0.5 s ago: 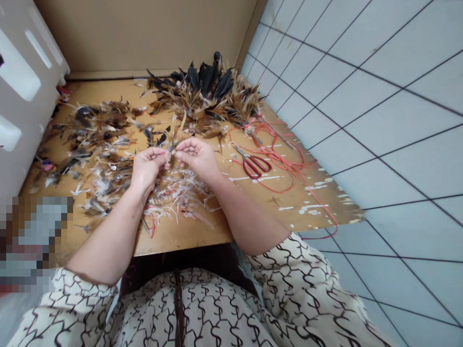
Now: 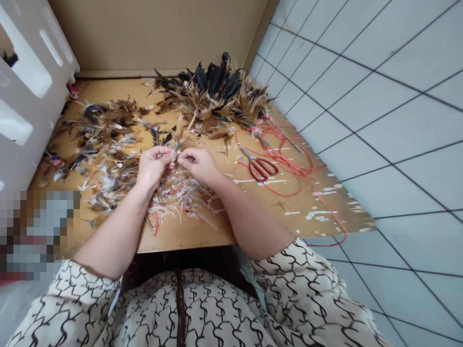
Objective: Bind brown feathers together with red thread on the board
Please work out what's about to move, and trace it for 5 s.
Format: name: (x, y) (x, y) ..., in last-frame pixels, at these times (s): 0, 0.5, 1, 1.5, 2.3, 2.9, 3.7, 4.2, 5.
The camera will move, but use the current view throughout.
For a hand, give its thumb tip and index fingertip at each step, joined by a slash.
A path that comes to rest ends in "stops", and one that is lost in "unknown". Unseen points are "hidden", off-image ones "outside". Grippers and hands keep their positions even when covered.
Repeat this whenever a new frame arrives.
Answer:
small bunch of brown feathers: (177, 143) (177, 148) (178, 154) (177, 159) (175, 163) (174, 163) (180, 161) (175, 160) (179, 165)
left hand: (178, 153)/(172, 152) (178, 154)/(175, 154) (177, 161)/(176, 160) (175, 159)/(174, 161) (178, 156)/(176, 159) (175, 158)/(174, 159) (179, 162)/(179, 164) (177, 161)/(176, 156) (184, 164)/(180, 159)

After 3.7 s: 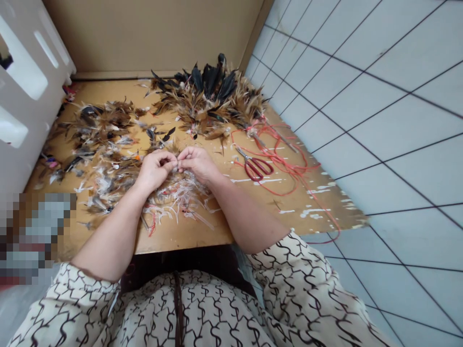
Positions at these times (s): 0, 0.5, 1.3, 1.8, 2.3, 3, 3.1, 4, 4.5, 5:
small bunch of brown feathers: (176, 162) (172, 161) (176, 166) (175, 162) (173, 156) (168, 151) (169, 151) (160, 149) (153, 149) (154, 153)
left hand: (176, 163)/(175, 164) (174, 162)/(172, 157) (180, 164)/(176, 160) (182, 160)/(176, 160) (167, 156)/(168, 155) (162, 153)/(160, 150) (163, 154)/(161, 151) (162, 155)/(154, 151) (154, 156)/(147, 155) (155, 159)/(151, 158)
right hand: (177, 165)/(179, 159) (170, 165)/(174, 160) (179, 159)/(175, 162) (179, 157)/(176, 159) (179, 157)/(181, 159) (176, 162)/(182, 162) (176, 162)/(181, 161) (171, 165)/(166, 165) (165, 166)/(158, 170) (166, 170)/(161, 174)

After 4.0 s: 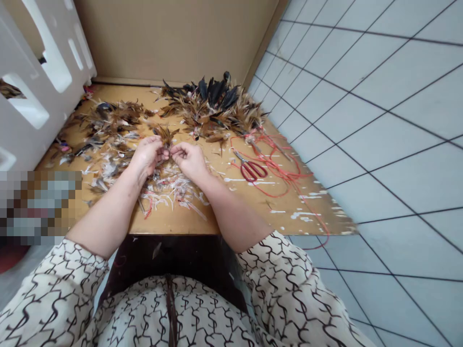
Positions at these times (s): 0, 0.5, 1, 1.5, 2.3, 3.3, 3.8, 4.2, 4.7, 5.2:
small bunch of brown feathers: (166, 140) (159, 140) (160, 143) (169, 143) (178, 146) (175, 141) (176, 136) (182, 136) stops
bundle of black and brown feathers: (209, 96) (209, 96) (209, 96) (209, 96) (209, 96) (209, 96) (209, 96) (209, 96) (203, 94) (193, 94)
left hand: (167, 145)/(160, 140) (159, 145)/(153, 143) (160, 148)/(157, 146) (169, 154)/(166, 152) (182, 153)/(175, 158) (181, 150)/(172, 155) (184, 141)/(175, 151) (187, 136)/(180, 152) stops
right hand: (173, 157)/(169, 155) (168, 157)/(161, 160) (169, 161)/(164, 164) (165, 152)/(175, 152) (169, 144)/(181, 149) (175, 143)/(180, 145) (192, 128)/(200, 111) (199, 110)/(210, 101) (197, 113)/(197, 107) (182, 113)/(186, 113)

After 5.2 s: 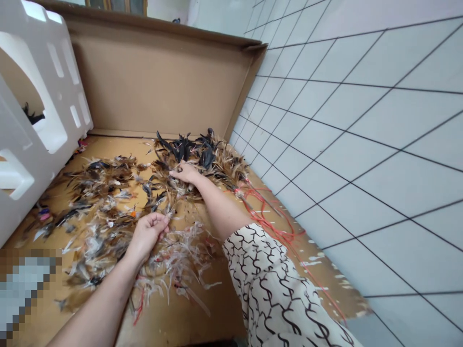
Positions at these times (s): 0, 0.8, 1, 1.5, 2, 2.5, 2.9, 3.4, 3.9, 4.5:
small bunch of brown feathers: (170, 209) (176, 209) (176, 210) (175, 209) (166, 209) (168, 207) (166, 198) (171, 203) stops
bundle of black and brown feathers: (181, 153) (153, 168) stops
right hand: (171, 171)/(174, 170) (179, 160)/(180, 158) (187, 153)/(194, 150) (179, 172)/(176, 170) (224, 186)/(226, 182) (222, 198)/(224, 194) (163, 200)/(170, 208) (164, 203)/(176, 209) (161, 213)/(170, 213) (162, 212)/(171, 213)

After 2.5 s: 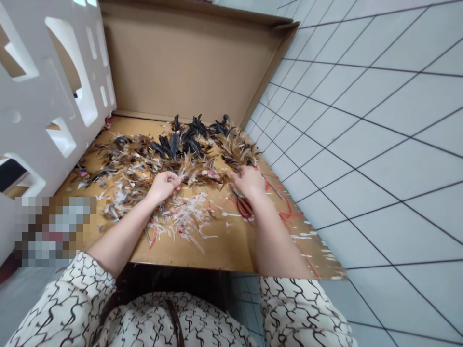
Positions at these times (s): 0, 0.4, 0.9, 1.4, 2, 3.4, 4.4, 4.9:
right hand: (230, 173)/(232, 171) (179, 167)/(184, 174) (180, 170)/(189, 177) (178, 176)/(184, 179) (179, 175)/(185, 179) (178, 172)/(186, 179) (188, 174)/(190, 175) (203, 174)/(206, 169)

